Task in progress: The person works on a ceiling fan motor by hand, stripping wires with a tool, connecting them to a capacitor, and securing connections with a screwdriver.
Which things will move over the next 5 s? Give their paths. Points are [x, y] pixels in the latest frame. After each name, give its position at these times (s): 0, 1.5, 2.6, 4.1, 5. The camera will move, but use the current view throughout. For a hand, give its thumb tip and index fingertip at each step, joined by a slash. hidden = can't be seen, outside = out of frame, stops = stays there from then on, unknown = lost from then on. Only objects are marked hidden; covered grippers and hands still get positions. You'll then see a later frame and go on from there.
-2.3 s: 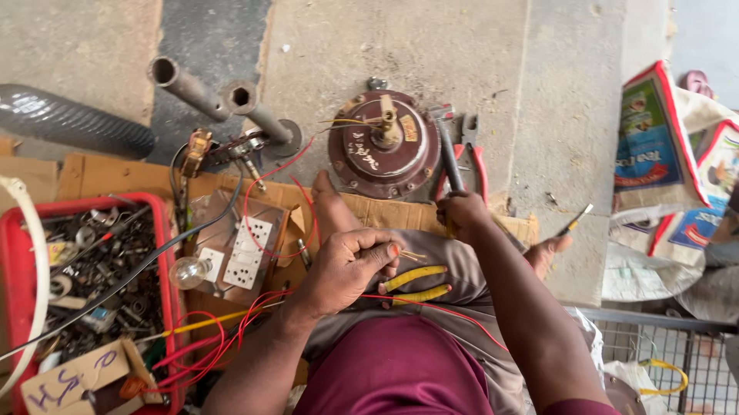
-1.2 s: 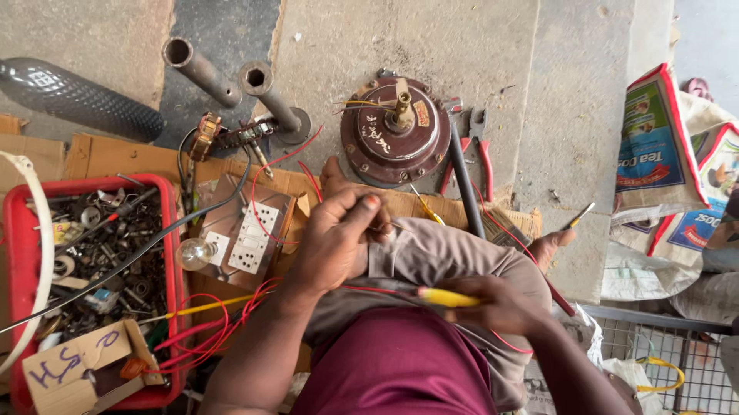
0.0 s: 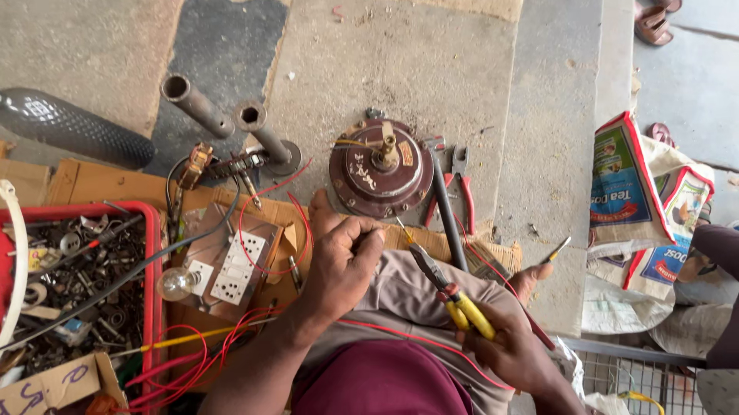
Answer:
yellow-handled pliers: [449, 293] [428, 272] [435, 291] [462, 330] [462, 330]
left hand: [381, 237]/[386, 239] [398, 246]/[399, 249] [407, 254]/[413, 269] [172, 231]/[194, 251] [339, 141]/[327, 119]
right hand: [461, 342]/[456, 303] [415, 304]/[424, 297] [461, 320]/[432, 341] [460, 286]/[459, 258] [400, 162]/[404, 144]

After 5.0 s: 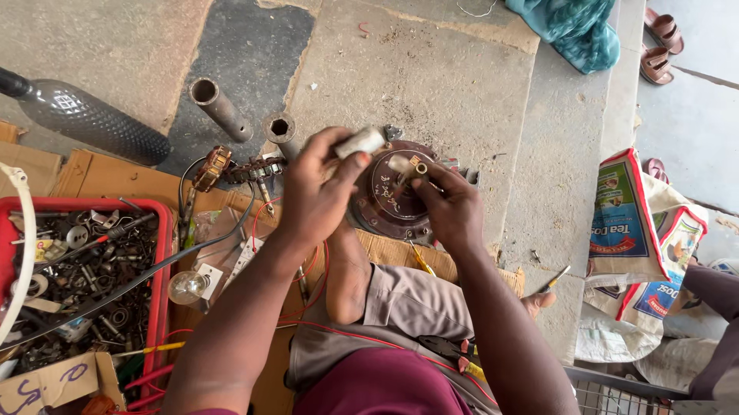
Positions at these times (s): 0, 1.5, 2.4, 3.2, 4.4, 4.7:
white cylindrical capacitor: [360, 143] [400, 152] [393, 161] [399, 159] [396, 169] [397, 170]
left hand: [365, 158]/[354, 135] [405, 157]/[400, 145] [385, 187]/[381, 179] [391, 217]/[399, 208] [425, 215]/[428, 208] [427, 217]/[428, 209]
right hand: [417, 182]/[421, 164] [412, 175]/[418, 153] [437, 191]/[435, 188] [441, 220]/[439, 221] stops

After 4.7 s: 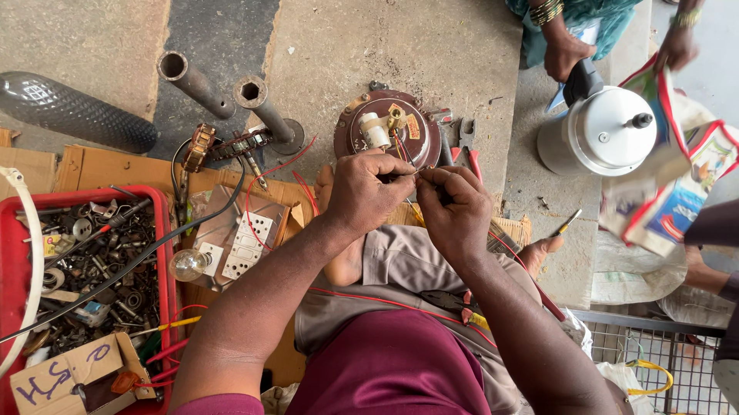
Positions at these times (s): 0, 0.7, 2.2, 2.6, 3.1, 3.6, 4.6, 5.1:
left hand: [411, 177]/[411, 169] [417, 179]/[412, 170] [407, 177]/[396, 171] [400, 168]/[379, 162] [406, 173]/[415, 150] [398, 174]/[413, 167] [398, 167]/[406, 160] [397, 167]/[405, 157]
right hand: [421, 181]/[425, 175] [421, 178]/[424, 171] [419, 185]/[421, 184] [425, 177]/[416, 178] [416, 179]/[419, 175] [423, 170]/[420, 174] [417, 168]/[409, 171] [411, 167]/[411, 165]

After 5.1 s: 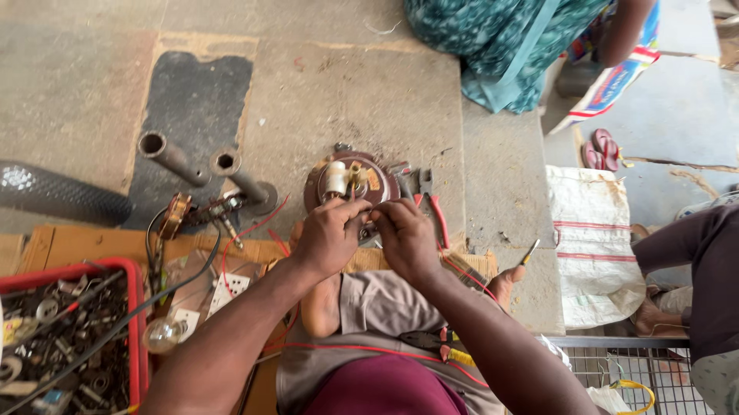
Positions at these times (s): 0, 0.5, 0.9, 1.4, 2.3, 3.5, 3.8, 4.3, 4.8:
yellow tester screwdriver: [386, 255] [386, 255] [386, 255] [386, 255] [386, 255] [438, 238] [441, 242] [422, 214] [397, 207]
left hand: [362, 215]/[368, 206] [348, 210]/[358, 199] [352, 207]/[357, 198] [356, 210]/[357, 196] [362, 200]/[353, 194] [356, 197]/[349, 200] [356, 196]/[349, 201] [358, 194]/[350, 201] [362, 198]/[353, 205]
right hand: [374, 214]/[375, 212] [371, 205]/[366, 212] [367, 198]/[360, 208] [366, 197]/[370, 201] [404, 251]/[410, 250] [441, 242]/[439, 238] [445, 245]/[443, 243] [435, 231]/[432, 219] [410, 218]/[404, 212]

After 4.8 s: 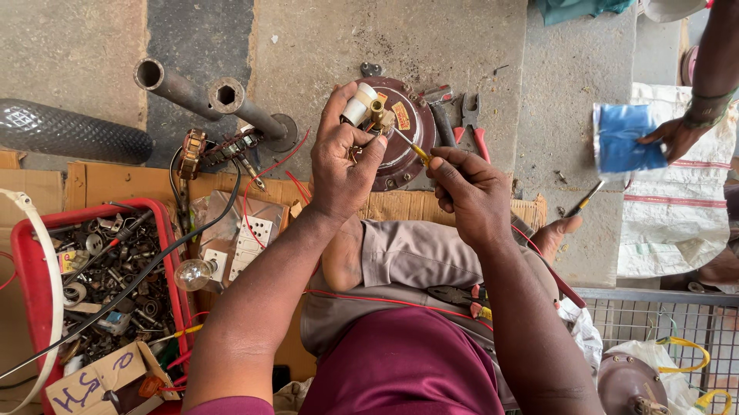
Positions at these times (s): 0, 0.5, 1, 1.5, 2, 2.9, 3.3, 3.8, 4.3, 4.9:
left hand: [381, 138]/[370, 146] [377, 139]/[368, 146] [379, 140]/[368, 148] [375, 138]/[365, 147] [377, 136]/[366, 146] [390, 138]/[376, 141] [389, 135]/[374, 139] [386, 133]/[373, 137] [384, 128]/[375, 129] [381, 122]/[373, 129]
right hand: [438, 162]/[432, 153] [430, 162]/[427, 153] [439, 145]/[434, 159] [436, 149]/[432, 153] [430, 157]/[427, 159] [428, 157]/[428, 161] [430, 157]/[432, 154] [425, 157]/[424, 166] [423, 154]/[423, 152] [425, 155]/[431, 142]

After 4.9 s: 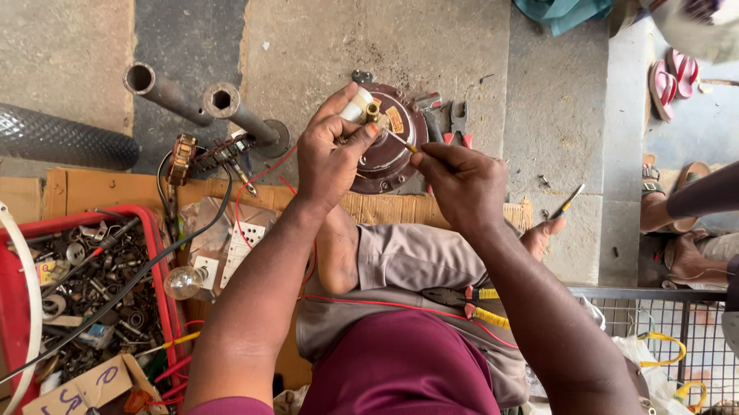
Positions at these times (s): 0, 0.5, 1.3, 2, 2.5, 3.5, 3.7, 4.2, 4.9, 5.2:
white cylindrical capacitor: [357, 106] [353, 109] [348, 117] [350, 127] stops
yellow tester screwdriver: [413, 150] [409, 155] [457, 154] [427, 168] [404, 160] [401, 166] [402, 174] [405, 157] [419, 142] [409, 160]
left hand: [374, 128]/[367, 136] [368, 127]/[362, 132] [327, 136]/[325, 123] [357, 162]/[347, 158] [359, 167]/[348, 160] [370, 174]/[366, 160] [374, 173]/[373, 162] [362, 166]/[360, 162] [362, 173]/[358, 160] [364, 180]/[367, 165]
right hand: [417, 159]/[423, 147] [412, 162]/[412, 157] [411, 193]/[415, 176] [387, 184]/[384, 176] [368, 156]/[373, 165] [371, 181]/[369, 181] [368, 183]/[367, 187] [376, 158]/[373, 160] [386, 157]/[387, 154] [373, 157]/[374, 158]

